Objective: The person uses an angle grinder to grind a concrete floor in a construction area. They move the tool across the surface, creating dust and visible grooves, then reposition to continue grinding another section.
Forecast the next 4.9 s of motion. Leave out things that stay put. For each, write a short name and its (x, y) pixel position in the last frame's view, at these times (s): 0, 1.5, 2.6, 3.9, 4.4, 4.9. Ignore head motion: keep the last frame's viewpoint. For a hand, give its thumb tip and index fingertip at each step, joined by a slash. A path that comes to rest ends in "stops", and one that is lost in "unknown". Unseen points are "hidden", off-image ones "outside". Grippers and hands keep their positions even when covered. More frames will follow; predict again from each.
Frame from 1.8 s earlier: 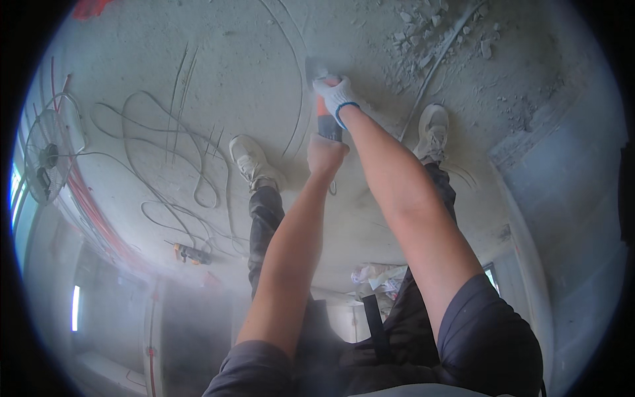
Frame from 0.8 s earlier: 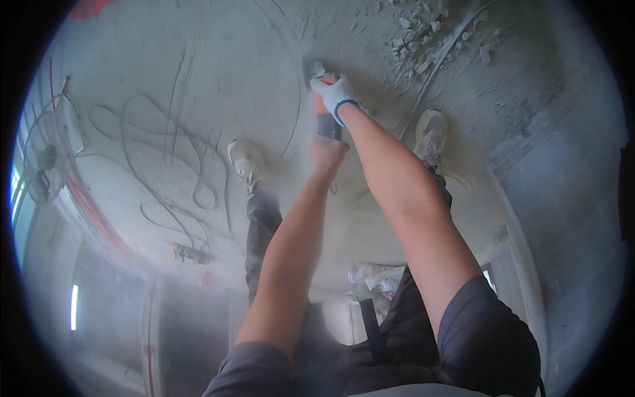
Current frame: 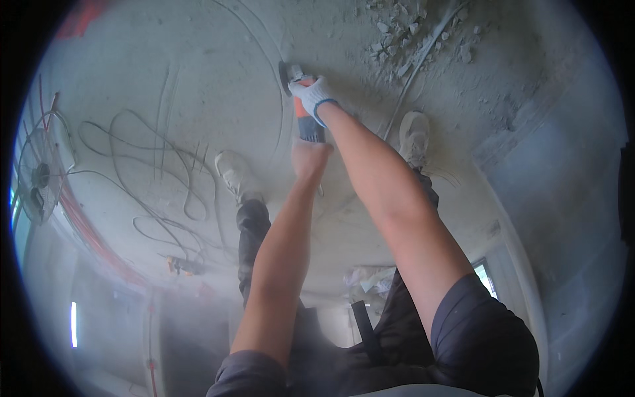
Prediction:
orange and black angle grinder: (303, 107) (307, 126) (298, 141) (300, 127) (297, 103) (300, 94)
left hand: (324, 150)/(311, 146) (323, 171)/(306, 162) (314, 182)/(300, 174) (316, 168)/(307, 165) (325, 143)/(313, 140) (329, 134)/(313, 130)
right hand: (283, 89)/(306, 84) (295, 107)/(303, 106) (285, 120)/(306, 116) (286, 106)/(304, 100) (279, 82)/(305, 73) (277, 72)/(306, 65)

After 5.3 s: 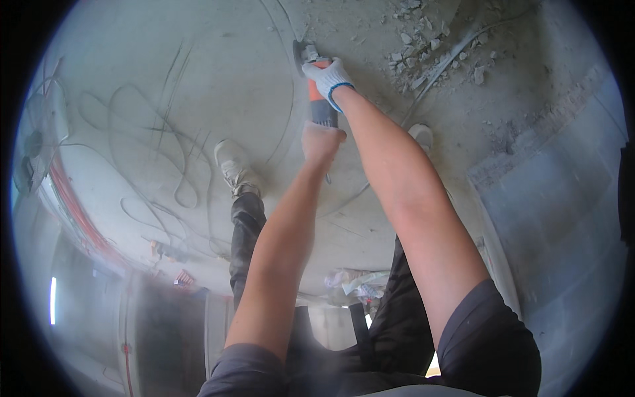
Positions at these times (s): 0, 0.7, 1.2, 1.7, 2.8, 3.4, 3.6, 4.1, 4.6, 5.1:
orange and black angle grinder: (317, 90) (320, 81) (318, 80) (316, 83) (312, 127) (298, 133) (298, 127) (296, 145) (291, 155) (295, 146)
left hand: (341, 135)/(325, 130) (342, 128)/(330, 124) (342, 124)/(333, 125) (342, 127)/(333, 128) (318, 169)/(310, 166) (306, 176)/(294, 167) (309, 172)/(296, 164) (304, 187)/(290, 176) (295, 197)/(282, 188) (297, 188)/(285, 178)
right hand: (301, 67)/(329, 64) (302, 60)/(323, 59) (300, 58)/(329, 57) (302, 60)/(328, 58) (302, 104)/(318, 103) (292, 108)/(304, 106) (293, 104)/(304, 102) (291, 123)/(295, 123) (288, 136)/(290, 134) (289, 124)/(290, 125)

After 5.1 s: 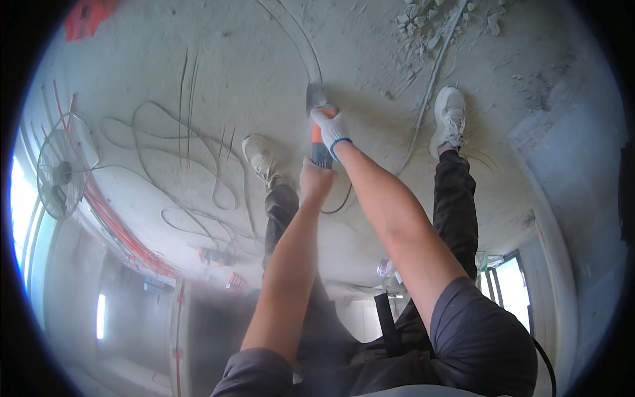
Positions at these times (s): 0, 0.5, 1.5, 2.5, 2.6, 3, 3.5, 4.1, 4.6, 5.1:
orange and black angle grinder: (319, 131) (321, 121) (321, 114) (321, 106) (323, 103) (322, 99) (315, 91) (317, 94) (322, 110) (314, 115)
left hand: (329, 174)/(315, 165) (337, 164)/(323, 157) (339, 157)/(326, 150) (341, 148)/(329, 142) (344, 146)/(331, 140) (345, 142)/(334, 136) (344, 134)/(331, 129) (344, 135)/(331, 130) (339, 154)/(328, 148) (335, 148)/(314, 149)
right hand: (309, 110)/(311, 111) (309, 100)/(313, 102) (308, 93)/(311, 95) (303, 82)/(315, 81) (303, 80)/(313, 81) (303, 78)/(313, 79) (297, 70)/(306, 72) (298, 71)/(308, 72) (305, 90)/(313, 91) (303, 96)/(321, 92)

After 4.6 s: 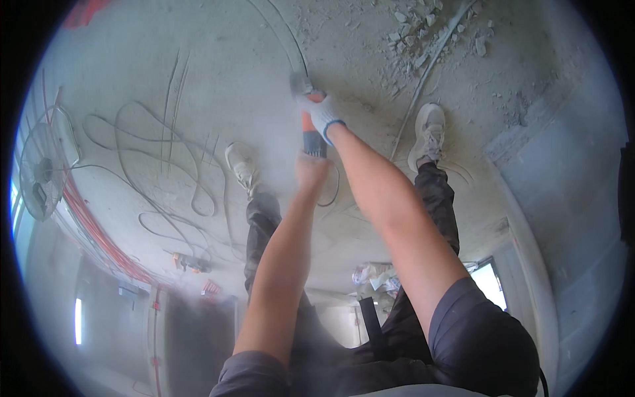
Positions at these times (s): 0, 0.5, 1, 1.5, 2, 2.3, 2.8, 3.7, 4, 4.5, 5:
orange and black angle grinder: (311, 120) (302, 124) (299, 143) (307, 105) (307, 97) (309, 108) (309, 129) (310, 92) (309, 89) (311, 86) (307, 83)
left hand: (324, 164)/(313, 158) (321, 158)/(300, 158) (309, 182)/(292, 174) (324, 142)/(304, 137) (330, 139)/(306, 131) (327, 148)/(307, 139) (321, 166)/(304, 160) (333, 130)/(311, 124) (333, 129)/(310, 125) (334, 123)/(312, 117) (334, 120)/(310, 117)
right hand: (295, 98)/(303, 99) (292, 104)/(310, 101) (291, 122)/(305, 118) (287, 82)/(306, 75) (290, 78)/(298, 78) (292, 85)/(303, 85) (297, 107)/(307, 106) (295, 70)/(308, 68) (288, 72)/(307, 64) (292, 67)/(304, 64) (285, 67)/(302, 62)

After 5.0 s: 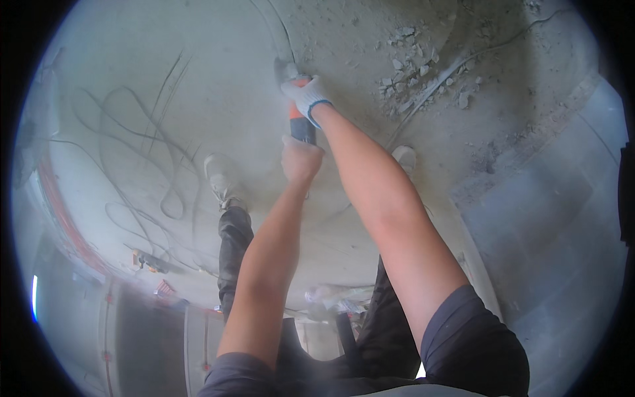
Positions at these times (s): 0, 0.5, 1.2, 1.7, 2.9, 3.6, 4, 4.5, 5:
orange and black angle grinder: (298, 109) (297, 108) (301, 96) (303, 95) (292, 126) (296, 113) (298, 112) (296, 122) (295, 98)
left hand: (316, 150)/(294, 143) (317, 148)/(293, 139) (319, 139)/(298, 132) (319, 136)/(301, 131) (308, 167)/(287, 158) (317, 147)/(293, 145) (315, 154)/(294, 145) (311, 165)/(292, 155) (318, 139)/(295, 131)
right hand: (281, 89)/(296, 87) (281, 86)/(292, 85) (287, 75)/(298, 75) (285, 73)/(291, 76) (280, 102)/(295, 98) (279, 88)/(303, 85) (281, 90)/(298, 87) (284, 97)/(289, 99) (280, 76)/(300, 72)

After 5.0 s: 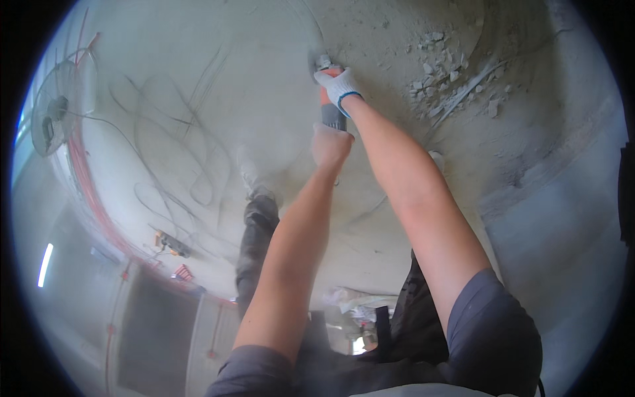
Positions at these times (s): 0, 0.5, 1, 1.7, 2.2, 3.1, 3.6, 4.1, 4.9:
orange and black angle grinder: (328, 96) (340, 92) (335, 85) (336, 84) (332, 76) (333, 77) (331, 68) (332, 67) (335, 93)
left hand: (349, 137)/(327, 128) (354, 132)/(337, 128) (359, 125)/(336, 121) (352, 123)/(333, 118) (354, 116)/(332, 113) (354, 116)/(338, 114) (354, 106)/(333, 104) (353, 106)/(333, 105) (355, 132)/(342, 128)
right hand: (315, 74)/(335, 72) (323, 71)/(346, 67) (316, 62)/(342, 59) (317, 66)/(345, 59) (315, 59)/(341, 54) (312, 57)/(338, 53) (312, 52)/(343, 45) (312, 52)/(346, 45) (318, 72)/(350, 66)

